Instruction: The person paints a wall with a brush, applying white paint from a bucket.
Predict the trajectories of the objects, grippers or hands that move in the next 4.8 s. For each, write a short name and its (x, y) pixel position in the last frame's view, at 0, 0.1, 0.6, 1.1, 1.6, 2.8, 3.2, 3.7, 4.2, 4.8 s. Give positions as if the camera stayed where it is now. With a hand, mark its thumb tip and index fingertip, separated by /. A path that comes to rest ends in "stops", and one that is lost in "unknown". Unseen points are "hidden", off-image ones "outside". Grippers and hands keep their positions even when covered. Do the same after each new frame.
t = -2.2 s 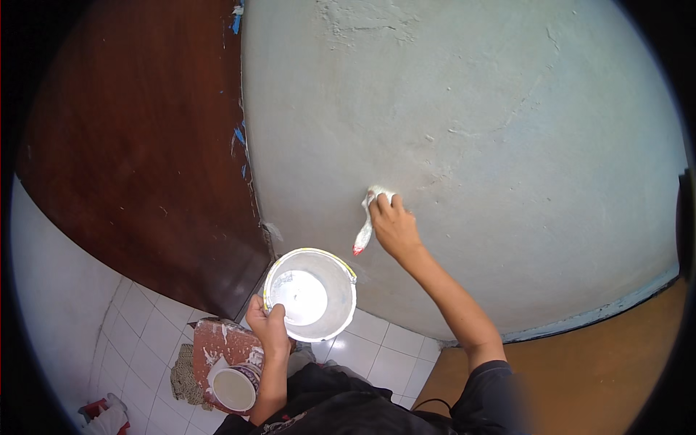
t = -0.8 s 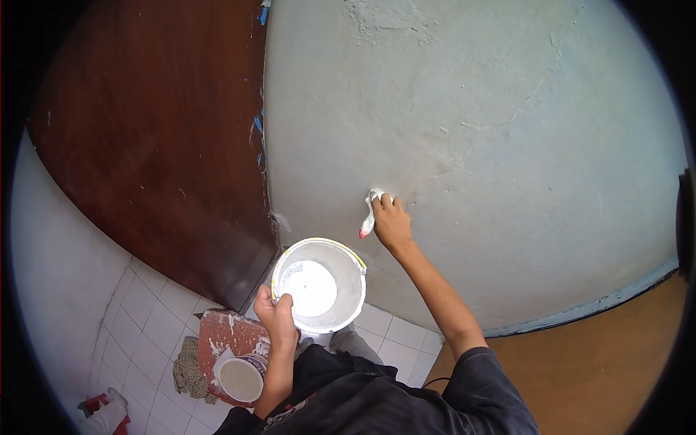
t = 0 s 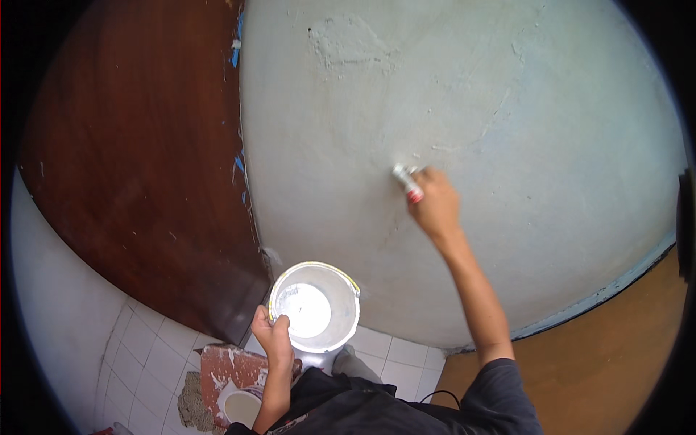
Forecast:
paint-spattered bucket with yellow handle: (314, 307) (313, 307) (318, 303) (319, 304) (318, 305) (316, 311) (313, 315) (314, 315) (311, 316) (304, 319)
paintbrush with red-tipped handle: (407, 181) (444, 128) (418, 157) (403, 180) (463, 29) (450, 42) (355, 187) (354, 213) (369, 187) (366, 199)
left hand: (284, 318)/(273, 323) (284, 318)/(273, 323) (286, 315)/(274, 317) (292, 306)/(277, 317) (291, 310)/(276, 320) (292, 328)/(284, 337) (292, 331)/(284, 345) (293, 332)/(287, 341) (290, 334)/(284, 342) (283, 337)/(277, 349)
right hand: (412, 189)/(412, 174) (440, 146)/(442, 127) (425, 169)/(423, 153) (421, 176)/(419, 169) (471, 36)/(472, 33) (448, 65)/(448, 55) (370, 182)/(365, 173) (367, 202)/(363, 193) (380, 187)/(374, 169) (375, 198)/(369, 183)

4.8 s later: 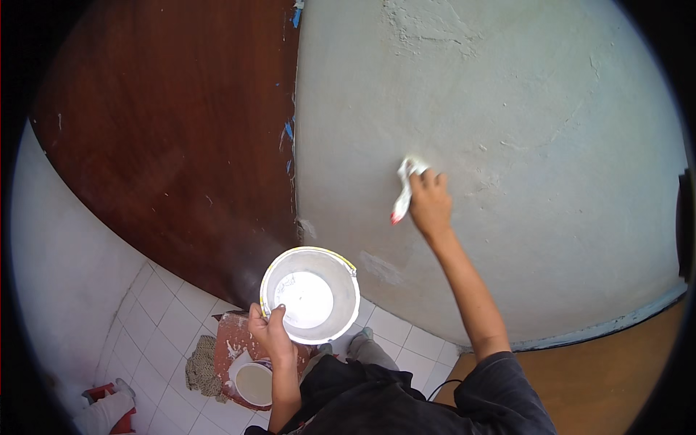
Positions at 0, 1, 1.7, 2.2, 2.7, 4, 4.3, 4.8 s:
paint-spattered bucket with yellow handle: (310, 295) (377, 295) (400, 305) (389, 298) (405, 302) (409, 306) (401, 304) (397, 304)
paintbrush with red-tipped handle: (406, 187) (402, 301) (385, 309) (437, 306) (446, 319) (427, 325) (433, 331) (429, 315)
left hand: (282, 307)/(272, 317) (340, 308)/(327, 318) (367, 322)/(353, 331) (353, 304)/(339, 312) (365, 309)/(350, 317) (376, 335)/(366, 346) (366, 328)/(357, 340) (366, 310)/(352, 320)
right hand: (416, 188)/(413, 171) (386, 299)/(392, 285) (380, 311)/(380, 297) (445, 304)/(439, 285) (431, 314)/(439, 296) (412, 320)/(422, 320) (428, 322)/(434, 327) (426, 318)/(431, 320)

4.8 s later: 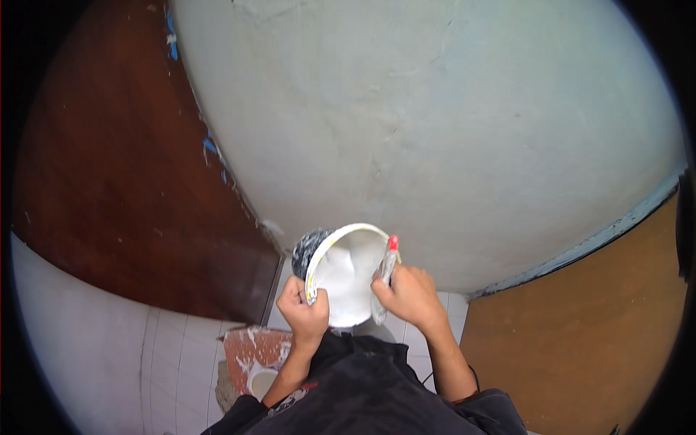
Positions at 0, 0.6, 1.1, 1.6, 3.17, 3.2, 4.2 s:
paint-spattered bucket with yellow handle: (345, 273) (347, 262) (376, 264) (349, 254) (339, 257) (340, 256) (334, 274)
paintbrush with red-tipped handle: (385, 274) (475, 224) (550, 36) (440, 107) outside outside (410, 184)
left hand: (316, 288)/(304, 301) (308, 274)/(296, 283) (338, 278)/(326, 287) (312, 269)/(302, 275) (304, 272)/(292, 278) (305, 272)/(293, 278) (300, 294)/(294, 295)
right hand: (380, 279)/(390, 279) (467, 220)/(471, 212) (528, 31)/(531, 13) (457, 102)/(445, 84) outside outside (420, 181)/(415, 166)

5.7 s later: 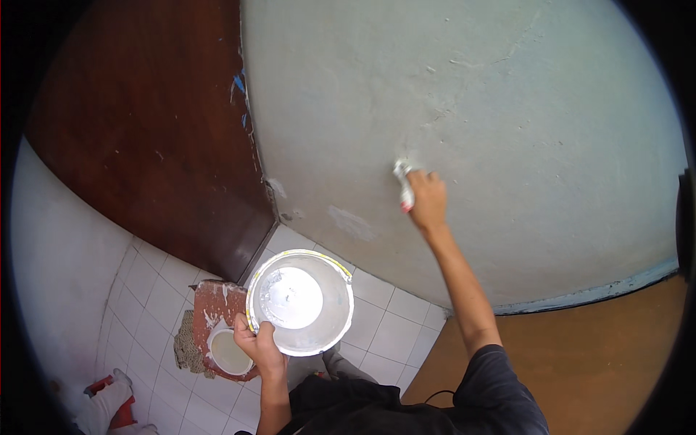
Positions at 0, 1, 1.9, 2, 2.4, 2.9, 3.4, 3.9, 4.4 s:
paint-spattered bucket with yellow handle: (300, 302) (289, 303) (284, 308) (283, 310) (286, 305) (284, 306) (284, 304) (314, 298) (330, 302)
paintbrush with red-tipped handle: (405, 184) (408, 198) (375, 229) (374, 230) (376, 220) (394, 214) (388, 239) (438, 280) (631, 182)
left hand: (269, 322)/(261, 325) (260, 321)/(251, 308) (255, 325)/(250, 311) (255, 325)/(250, 312) (257, 318)/(253, 301) (255, 318)/(250, 300) (255, 316)/(251, 304) (270, 306)/(263, 301) (279, 304)/(272, 299)
right hand: (412, 186)/(409, 172) (406, 203)/(407, 188) (380, 230)/(378, 216) (378, 232)/(376, 218) (379, 221)/(377, 207) (395, 215)/(397, 201) (381, 233)/(386, 227) (445, 277)/(433, 258) (615, 156)/(620, 132)

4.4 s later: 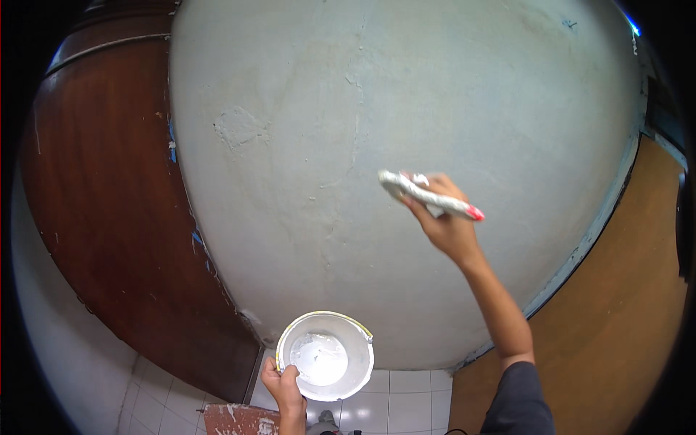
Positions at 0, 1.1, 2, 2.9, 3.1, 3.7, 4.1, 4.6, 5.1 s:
paint-spattered bucket with yellow handle: (325, 356) (329, 351) (320, 347) (303, 354) (302, 356) (305, 374) (310, 379) (305, 383) (303, 398)
paintbrush with red-tipped handle: (425, 196) outside (400, 237) (379, 282) (408, 219) (361, 249) (341, 304) (352, 292) (355, 303)
left hand: (292, 371)/(286, 368) (296, 358)/(284, 362) (293, 354)/(284, 356) (280, 368)/(274, 368) (278, 372)/(274, 365) (285, 390)/(279, 382) (290, 393)/(284, 389) (288, 397)/(281, 395) (284, 412)/(277, 405)
right hand: (408, 194)/(409, 181) (482, 32)/(487, 28) (410, 233)/(405, 221) (386, 284)/(380, 271) (405, 227)/(402, 205) (364, 247)/(361, 235) (346, 301)/(342, 294) (354, 292)/(353, 283) (352, 305)/(349, 296)

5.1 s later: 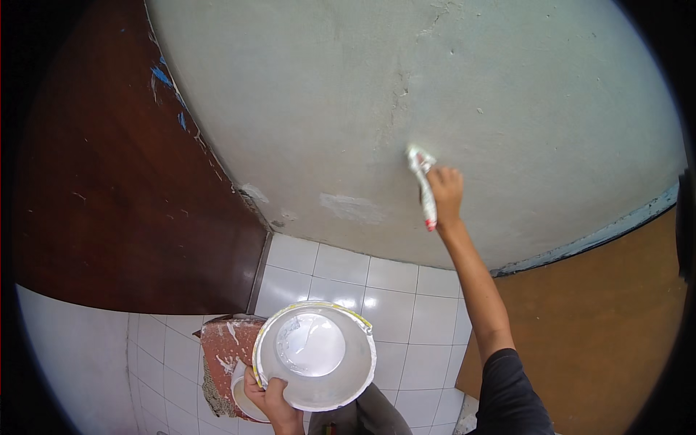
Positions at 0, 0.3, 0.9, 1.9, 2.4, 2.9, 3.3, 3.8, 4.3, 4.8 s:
paint-spattered bucket with yellow handle: (314, 356) (316, 353) (317, 346) (315, 341) (333, 341) (327, 337) (315, 335) (333, 328) (401, 311) (464, 328)
paintbrush with red-tipped handle: (424, 184) (404, 205) (425, 200) (445, 232) (450, 215) (421, 235) (442, 208) (454, 244) (501, 316) (449, 311)
left hand: (281, 381)/(270, 367) (283, 378)/(273, 362) (284, 371)/(273, 350) (283, 364)/(269, 329) (299, 358)/(293, 329) (292, 354)/(285, 327) (283, 356)/(275, 330) (288, 352)/(282, 326) (332, 322)/(306, 340) (395, 346)/(369, 368)
right hand: (419, 185)/(417, 169) (412, 203)/(407, 188) (429, 199)/(428, 186) (437, 223)/(444, 220) (458, 219)/(454, 215) (424, 233)/(427, 232) (448, 217)/(449, 209) (468, 247)/(458, 242) (493, 311)/(494, 282) (435, 313)/(446, 287)

